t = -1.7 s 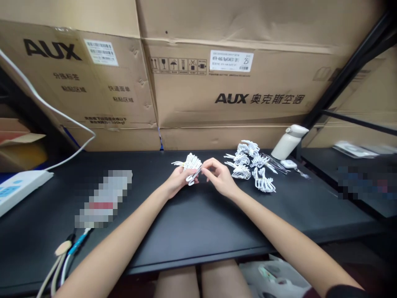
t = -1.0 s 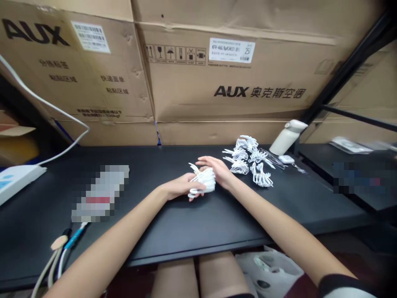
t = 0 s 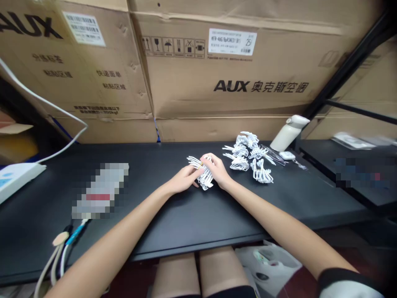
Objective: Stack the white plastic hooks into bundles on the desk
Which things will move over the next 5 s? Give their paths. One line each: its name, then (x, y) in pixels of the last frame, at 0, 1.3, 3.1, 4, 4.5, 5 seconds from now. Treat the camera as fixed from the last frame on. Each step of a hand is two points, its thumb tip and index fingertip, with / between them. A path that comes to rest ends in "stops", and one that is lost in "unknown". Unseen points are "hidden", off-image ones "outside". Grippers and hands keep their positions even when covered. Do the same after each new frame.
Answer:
bundle of white plastic hooks: (204, 173) (208, 176) (198, 179) (168, 157) (149, 151) (146, 150)
yellow rubber band: hidden (191, 162) hidden (195, 184) stops
left hand: (206, 170)/(206, 173) (186, 161)/(185, 164) (218, 189)/(214, 184) (161, 147)/(168, 149) (140, 148)/(139, 146) (146, 148)/(145, 145)

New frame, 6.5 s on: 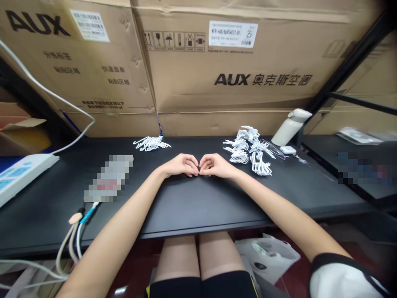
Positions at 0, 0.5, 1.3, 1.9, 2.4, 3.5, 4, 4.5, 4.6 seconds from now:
bundle of white plastic hooks: (239, 157) (239, 157) (233, 153) (197, 161) (202, 166) (202, 159) (196, 153) (191, 157) (191, 156)
bundle of white plastic hooks: (238, 146) (238, 146) (239, 142) (209, 150) (212, 153) (232, 145) stops
yellow rubber band: (198, 172) (204, 173) (204, 185) stops
left hand: (199, 174)/(199, 168) (199, 177)/(201, 175) (201, 162)/(202, 157) (200, 154)/(204, 162) (205, 161)/(206, 169) (204, 164)/(203, 152) (201, 160)/(200, 153) (198, 166)/(199, 162) (198, 166)/(199, 161)
right hand: (200, 175)/(201, 168) (208, 176)/(208, 170) (231, 158)/(229, 154) (199, 170)/(196, 172) (211, 153)/(210, 150) (230, 143)/(227, 139) (203, 160)/(203, 158) (202, 158)/(204, 159) (202, 157)/(205, 158)

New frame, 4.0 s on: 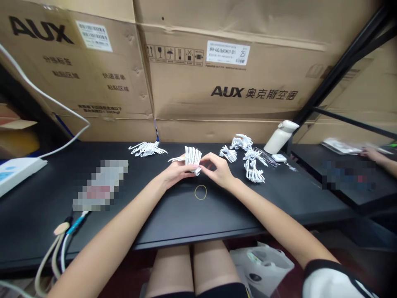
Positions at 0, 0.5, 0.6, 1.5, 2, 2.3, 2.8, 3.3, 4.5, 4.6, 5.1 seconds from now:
bundle of white plastic hooks: (192, 160) (188, 163) (188, 163) (197, 174) (195, 164) (194, 159) (187, 161) (188, 161) (186, 165) stops
left hand: (198, 167)/(197, 160) (195, 173)/(196, 169) (195, 173)/(196, 168) (195, 182)/(199, 183) (192, 159)/(196, 163) (193, 155)/(196, 158) (192, 153)/(192, 156) (191, 154)/(191, 157) (190, 159)/(191, 160) (191, 160)/(192, 160) (193, 160)/(194, 161)
right hand: (200, 167)/(199, 165) (199, 165)/(200, 166) (199, 164)/(201, 165) (204, 161)/(205, 163) (206, 157)/(207, 159) (204, 157)/(206, 159) (196, 169)/(196, 170) (200, 169)/(203, 171) (204, 165)/(202, 167) (204, 166)/(202, 167) (206, 162)/(206, 159)

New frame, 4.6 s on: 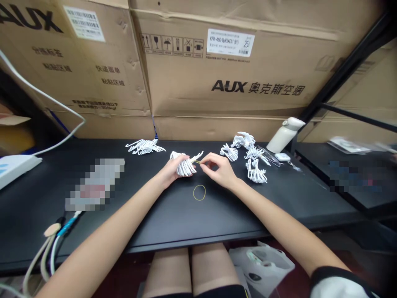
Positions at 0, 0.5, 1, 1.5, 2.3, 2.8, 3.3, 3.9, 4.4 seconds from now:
bundle of white plastic hooks: (185, 165) (186, 165) (188, 171) (178, 162) (176, 160) (176, 160) (176, 160) (176, 160) (184, 157)
yellow rubber band: (197, 161) (194, 160) (198, 172) (205, 158) (203, 168) (202, 166) (208, 184) (199, 194) (199, 195)
left hand: (190, 158)/(191, 159) (192, 159)/(193, 159) (198, 167)/(198, 171) (184, 154)/(185, 158) (179, 152)/(181, 155) (180, 152)/(180, 155) (178, 151)/(180, 155) (178, 151)/(179, 155) (191, 156)/(188, 152)
right hand: (203, 165)/(201, 167) (205, 161)/(206, 158) (199, 175)/(201, 172) (212, 163)/(218, 161) (201, 166)/(203, 171) (203, 165)/(200, 164) (202, 182)/(204, 177) (200, 190)/(202, 187) (205, 153)/(201, 169)

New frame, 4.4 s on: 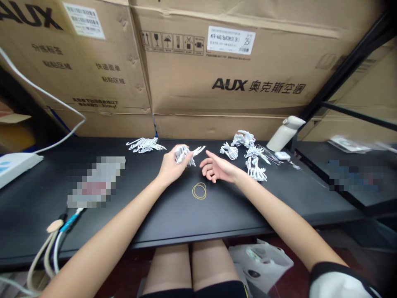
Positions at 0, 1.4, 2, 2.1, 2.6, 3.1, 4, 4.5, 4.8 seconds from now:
bundle of white plastic hooks: (185, 155) (196, 174) (196, 177) (196, 176) (195, 169) (197, 148) (176, 142) stops
left hand: (192, 154)/(189, 150) (205, 181)/(205, 167) (205, 186)/(208, 167) (204, 185)/(207, 165) (202, 179)/(201, 153) (193, 171)/(181, 150) (189, 167)/(181, 154) (189, 167)/(182, 157) (187, 165)/(182, 158)
right hand: (205, 151)/(201, 167) (201, 178)/(204, 185) (203, 181)/(206, 190) (203, 180)/(207, 189) (200, 173)/(205, 183) (198, 151)/(201, 159) (183, 144)/(184, 139) (173, 150)/(170, 138) (182, 144)/(181, 134)

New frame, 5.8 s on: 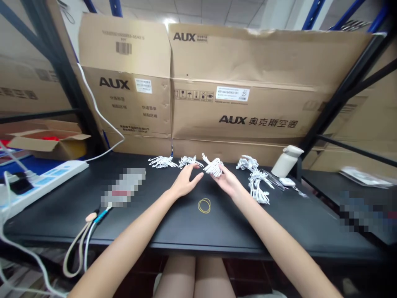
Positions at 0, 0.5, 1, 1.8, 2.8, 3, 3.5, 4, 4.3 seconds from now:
bundle of white plastic hooks: (213, 166) (204, 170) (202, 170) (196, 170) (198, 170) (196, 170) (197, 174) (197, 183) (194, 192)
left hand: (201, 173)/(201, 166) (209, 179)/(207, 173) (206, 177)/(204, 171) (201, 175)/(200, 173) (204, 178)/(201, 176) (203, 175)/(201, 174) (196, 166)/(202, 170) (191, 161)/(203, 177) (202, 182)/(207, 182)
right hand: (217, 163)/(216, 163) (207, 170)/(207, 163) (209, 175)/(208, 170) (203, 178)/(205, 178) (202, 180)/(202, 180) (202, 179)/(202, 178) (203, 182)/(207, 179) (208, 187)/(211, 184) (204, 196)/(205, 192)

